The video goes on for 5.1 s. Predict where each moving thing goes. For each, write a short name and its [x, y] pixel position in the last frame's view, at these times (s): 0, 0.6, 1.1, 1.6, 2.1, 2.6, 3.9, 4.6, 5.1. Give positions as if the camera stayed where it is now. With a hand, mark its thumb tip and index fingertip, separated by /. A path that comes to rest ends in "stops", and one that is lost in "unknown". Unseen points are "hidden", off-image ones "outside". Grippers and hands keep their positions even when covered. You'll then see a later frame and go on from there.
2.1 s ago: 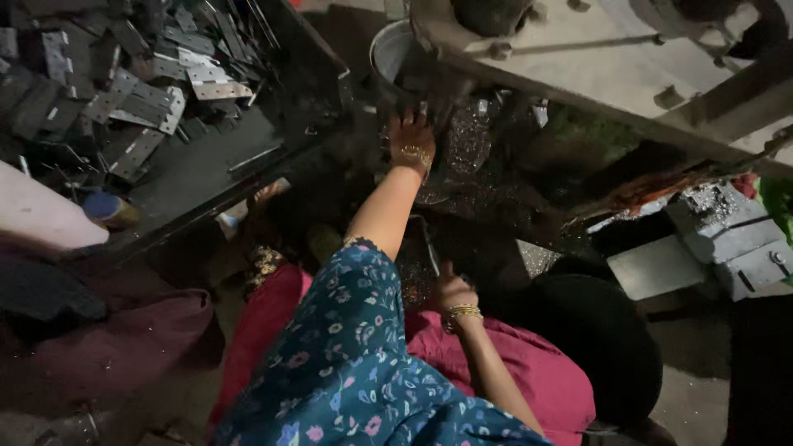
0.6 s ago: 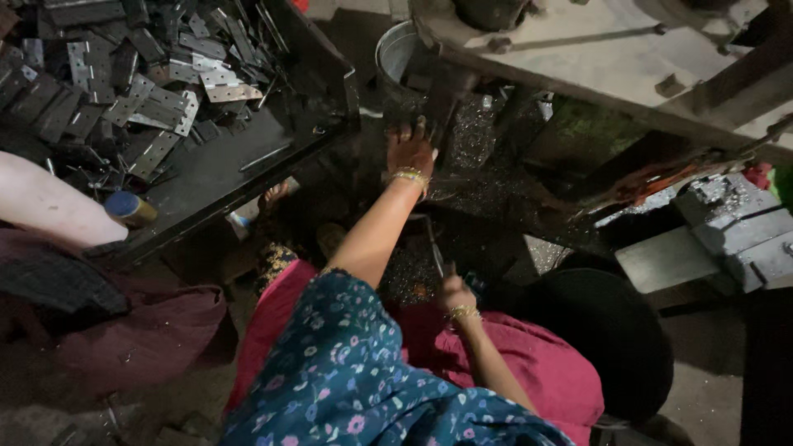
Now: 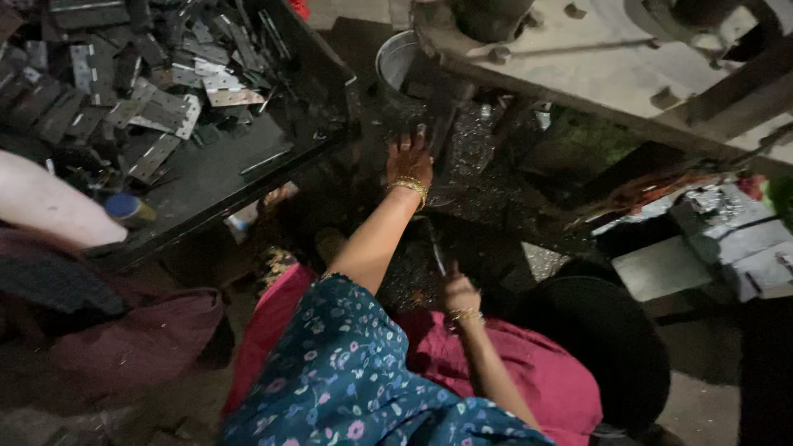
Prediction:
bent metal machine lever: [437, 254] [437, 251] [435, 253] [436, 253] [438, 251] [439, 256] [450, 249] [446, 248] [450, 238]
dark steel hinge: [260, 151] [260, 151] [260, 151] [260, 151] [260, 151] [260, 151] [282, 150] hidden hidden
left hand: [429, 157]/[430, 133] [423, 164]/[426, 146] [426, 162]/[426, 148] [429, 154]/[433, 131] [435, 145]/[432, 126] [435, 139]/[432, 127] [272, 153]/[265, 143] [427, 151]/[425, 142] [437, 161]/[433, 149]
right hand: [438, 277]/[449, 260] [441, 269]/[445, 274] [435, 280]/[450, 261] [437, 286]/[445, 266] [439, 279]/[453, 273] [434, 286]/[450, 271] [453, 274]/[464, 263] [446, 275]/[459, 260] [464, 261]/[471, 249]

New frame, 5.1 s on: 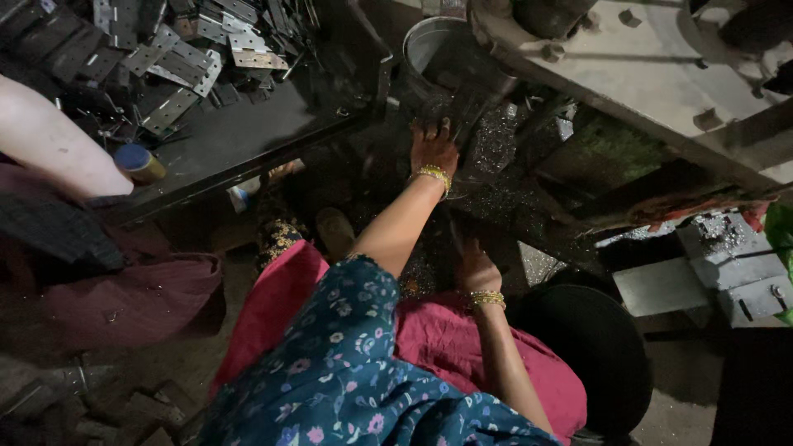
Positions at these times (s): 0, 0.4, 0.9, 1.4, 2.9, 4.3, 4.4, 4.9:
bent metal machine lever: [454, 233] [444, 242] [440, 243] [442, 245] [447, 239] [440, 247] [443, 246] [450, 238]
left hand: [452, 154]/[449, 141] [446, 153]/[449, 129] [441, 158]/[443, 136] [446, 144]/[454, 123] [434, 188]/[435, 162] [449, 157]/[452, 128] [442, 165]/[451, 135] [449, 152]/[453, 131]
right hand: [465, 258]/[472, 246] [444, 270]/[462, 250] [449, 272]/[455, 263] [445, 272]/[458, 263] [453, 263]/[460, 253] [436, 283]/[454, 262] [440, 285]/[463, 260] [461, 260]/[464, 249]

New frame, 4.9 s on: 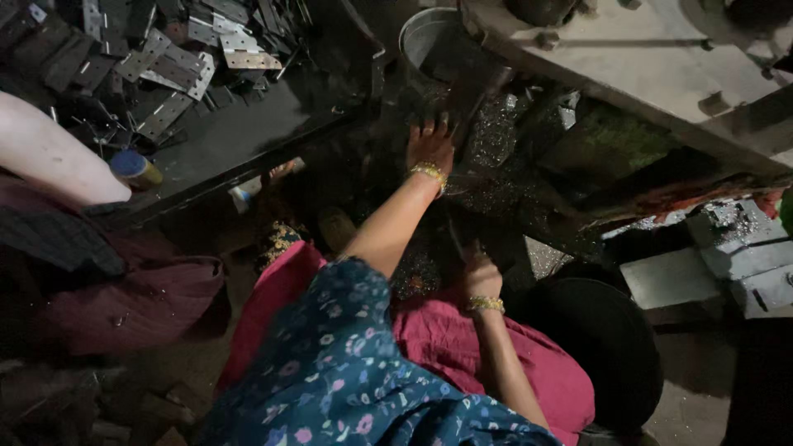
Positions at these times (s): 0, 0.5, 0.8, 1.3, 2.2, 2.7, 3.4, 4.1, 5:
bent metal machine lever: [454, 233] [455, 231] [445, 244] [446, 248] [466, 216] [466, 222] [454, 229] [450, 231] [447, 232]
perforated steel hinge with pin: hidden hidden hidden hidden hidden hidden [284, 98] [303, 84] [447, 129]
left hand: [449, 146]/[452, 125] [455, 131]/[455, 111] [448, 135]/[451, 112] [453, 127]/[454, 109] [326, 104]/[316, 100] [312, 68]/[305, 66] [290, 113]/[288, 114] [290, 84]/[291, 79] [445, 154]/[443, 141]
right hand: [465, 255]/[468, 244] [463, 256]/[467, 243] [448, 278]/[454, 266] [448, 284]/[453, 264] [480, 220]/[488, 224] [478, 231]/[490, 229] [463, 250]/[473, 241] [456, 250]/[468, 246] [460, 255]/[464, 243]

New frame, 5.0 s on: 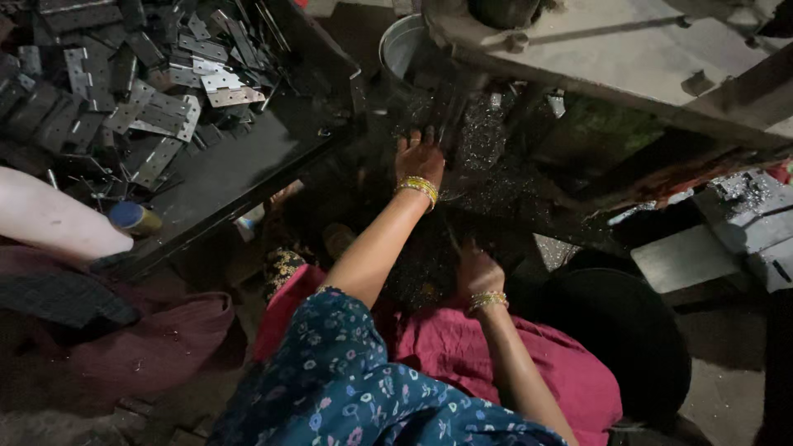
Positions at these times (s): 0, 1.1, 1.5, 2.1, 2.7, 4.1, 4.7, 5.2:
bent metal machine lever: [451, 235] [448, 245] [447, 237] [444, 243] stops
left hand: [438, 159]/[434, 147] [430, 166]/[427, 150] [434, 173]/[427, 158] [431, 166]/[426, 155] [435, 159]/[430, 143] [432, 161]/[431, 148] [435, 156]/[432, 134] [434, 132]/[437, 112]
right hand: [467, 257]/[470, 244] [446, 264]/[459, 256] [453, 262]/[462, 256] [444, 267]/[455, 259] [441, 275]/[456, 257] [439, 275]/[446, 256] [443, 274]/[453, 270] [441, 289]/[458, 272]

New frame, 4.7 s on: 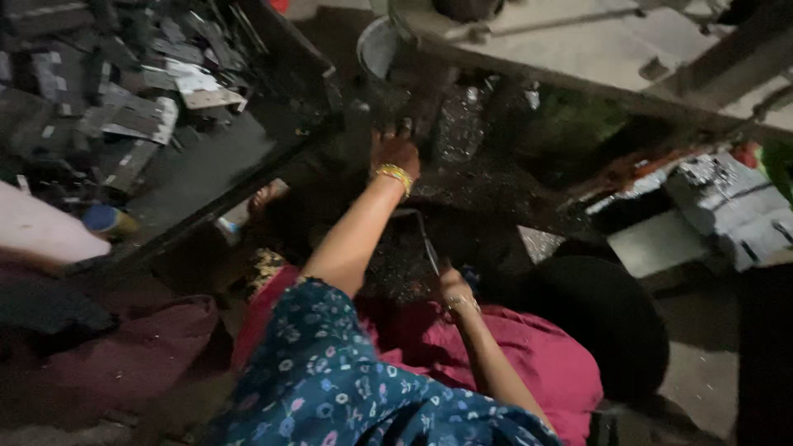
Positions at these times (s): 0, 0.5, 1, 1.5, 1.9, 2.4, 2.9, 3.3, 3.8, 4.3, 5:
bent metal machine lever: [428, 245] [429, 245] [430, 245] [427, 248] [431, 227] [431, 228] [430, 226] [446, 256] [446, 256] [446, 256] [423, 230]
perforated steel hinge with pin: hidden hidden hidden hidden hidden [415, 151] [412, 147] [425, 213] [462, 232] [421, 186] [391, 142]
left hand: [416, 153]/[413, 132] [415, 129]/[417, 110] [420, 130]/[421, 116] [418, 132]/[422, 114] [420, 145]/[419, 122] [415, 200]/[401, 154] [395, 164]/[390, 158] [415, 217]/[414, 216] [438, 220]/[443, 195] [414, 192]/[403, 185] [401, 175]/[403, 149]
right hand: [430, 270]/[439, 266] [428, 285]/[445, 268] [434, 271]/[442, 265] [434, 280]/[444, 262] [442, 256]/[451, 239] [440, 242]/[443, 237] [436, 239]/[446, 225] [459, 221]/[467, 202] [484, 246]/[487, 241] [457, 243]/[472, 221] [432, 260]/[436, 245]

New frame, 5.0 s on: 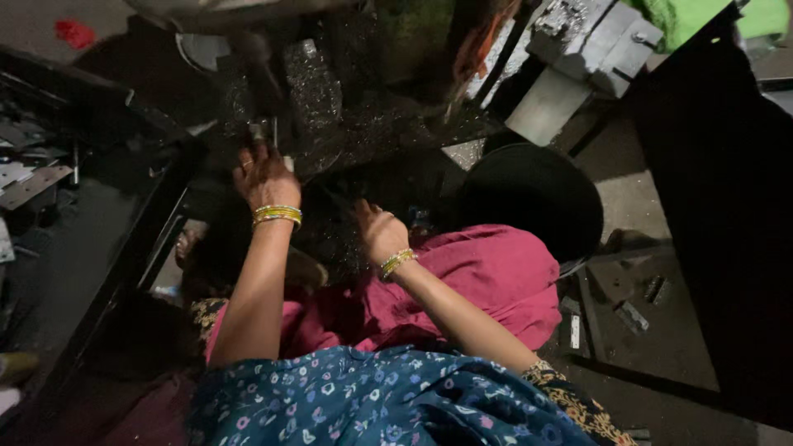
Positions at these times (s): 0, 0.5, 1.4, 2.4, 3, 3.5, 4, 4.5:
bent metal machine lever: [341, 202] [350, 199] [362, 210] [365, 212] [327, 179] [308, 178] [333, 181] [347, 185]
perforated steel hinge with pin: [263, 134] [277, 113] hidden hidden hidden hidden hidden hidden
perforated steel hinge: outside outside outside outside outside outside [124, 196] [260, 120]
left hand: [292, 160]/[280, 135] [307, 136]/[282, 109] [293, 117]/[291, 90] [285, 90]/[267, 66] [126, 211]/[129, 207] [20, 263]/[19, 267] [133, 169]/[145, 175] [318, 126]/[306, 130]
right hand: [368, 223]/[365, 208] [378, 215]/[375, 198] [382, 232]/[383, 215] [386, 228]/[381, 211] [354, 130]/[363, 119] [354, 128]/[361, 130] [359, 169]/[368, 167] [368, 191]/[375, 174]

